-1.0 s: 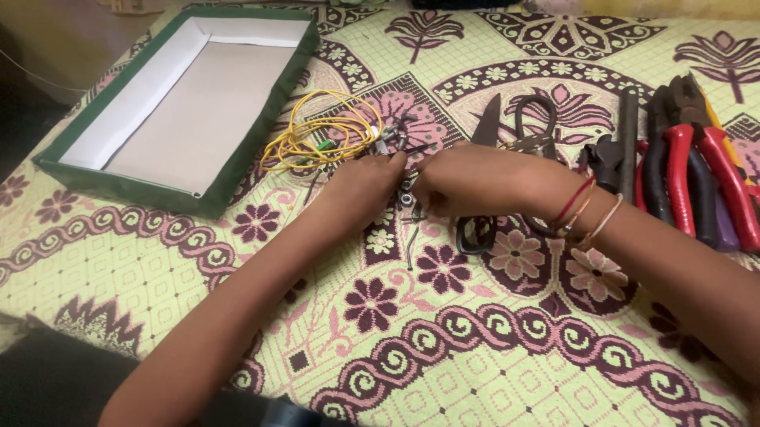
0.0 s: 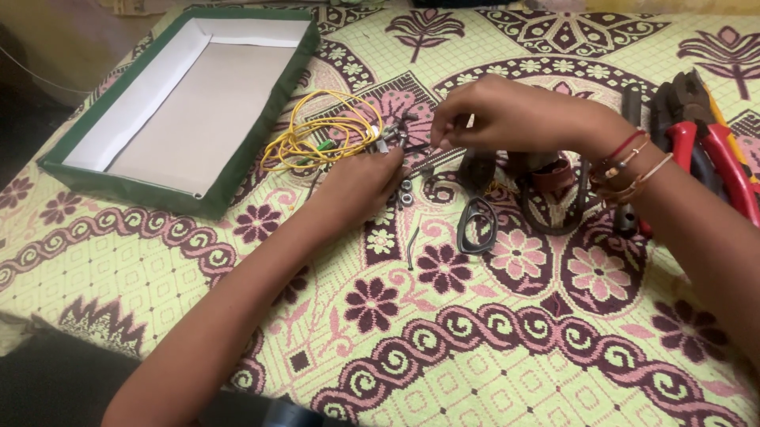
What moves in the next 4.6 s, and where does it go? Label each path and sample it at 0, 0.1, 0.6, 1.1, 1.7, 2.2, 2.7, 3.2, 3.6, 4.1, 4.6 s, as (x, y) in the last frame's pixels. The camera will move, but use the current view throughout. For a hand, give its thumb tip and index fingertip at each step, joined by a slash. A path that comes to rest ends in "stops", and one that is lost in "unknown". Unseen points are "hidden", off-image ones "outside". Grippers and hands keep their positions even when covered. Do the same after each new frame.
thin black metal rod: (432, 158) (432, 158) (420, 147) (420, 148) (417, 153) hidden hidden hidden hidden hidden (407, 150)
left hand: (405, 174)/(391, 167) (405, 175)/(391, 168) (407, 171)/(392, 166) (405, 171)/(393, 167) (406, 170)/(401, 163) (405, 174)/(403, 156) (396, 180)/(399, 165) (391, 181)/(398, 161) (390, 181)/(394, 163) (389, 180)/(391, 161) (382, 179)/(396, 165)
right hand: (442, 147)/(441, 143) (442, 143)/(438, 139) (441, 154)/(434, 147) (438, 157)/(428, 154) (421, 152)/(415, 149) (407, 170)/(402, 163) (412, 153)/(428, 151) (410, 160)/(430, 156) (414, 176)/(419, 166) (438, 154)/(429, 148) (427, 161)/(433, 151)

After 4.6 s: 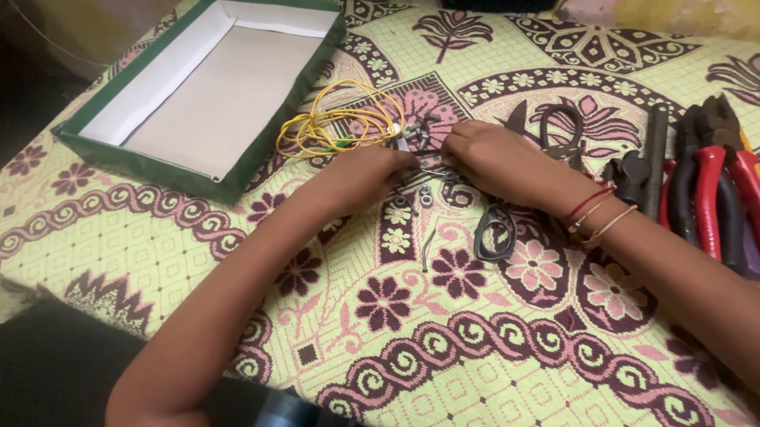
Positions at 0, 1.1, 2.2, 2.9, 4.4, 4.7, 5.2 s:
thin black metal rod: (430, 152) (425, 152) (466, 148) (555, 226) (569, 217) (559, 218) (539, 209)
thin black metal rod: hidden hidden hidden (494, 186) (487, 180) (496, 207) (493, 206)
left hand: (401, 179)/(416, 166) (405, 168)/(396, 156) (469, 177)/(467, 186) (497, 203)/(494, 211) (503, 201)/(501, 201) (516, 235)/(510, 232) (511, 225)/(509, 224)
right hand: (449, 164)/(456, 155) (447, 173)/(437, 152) (477, 144)/(469, 143) (570, 228)/(558, 226) (600, 221)/(609, 200) (610, 213)/(622, 178) (562, 241)/(556, 205)

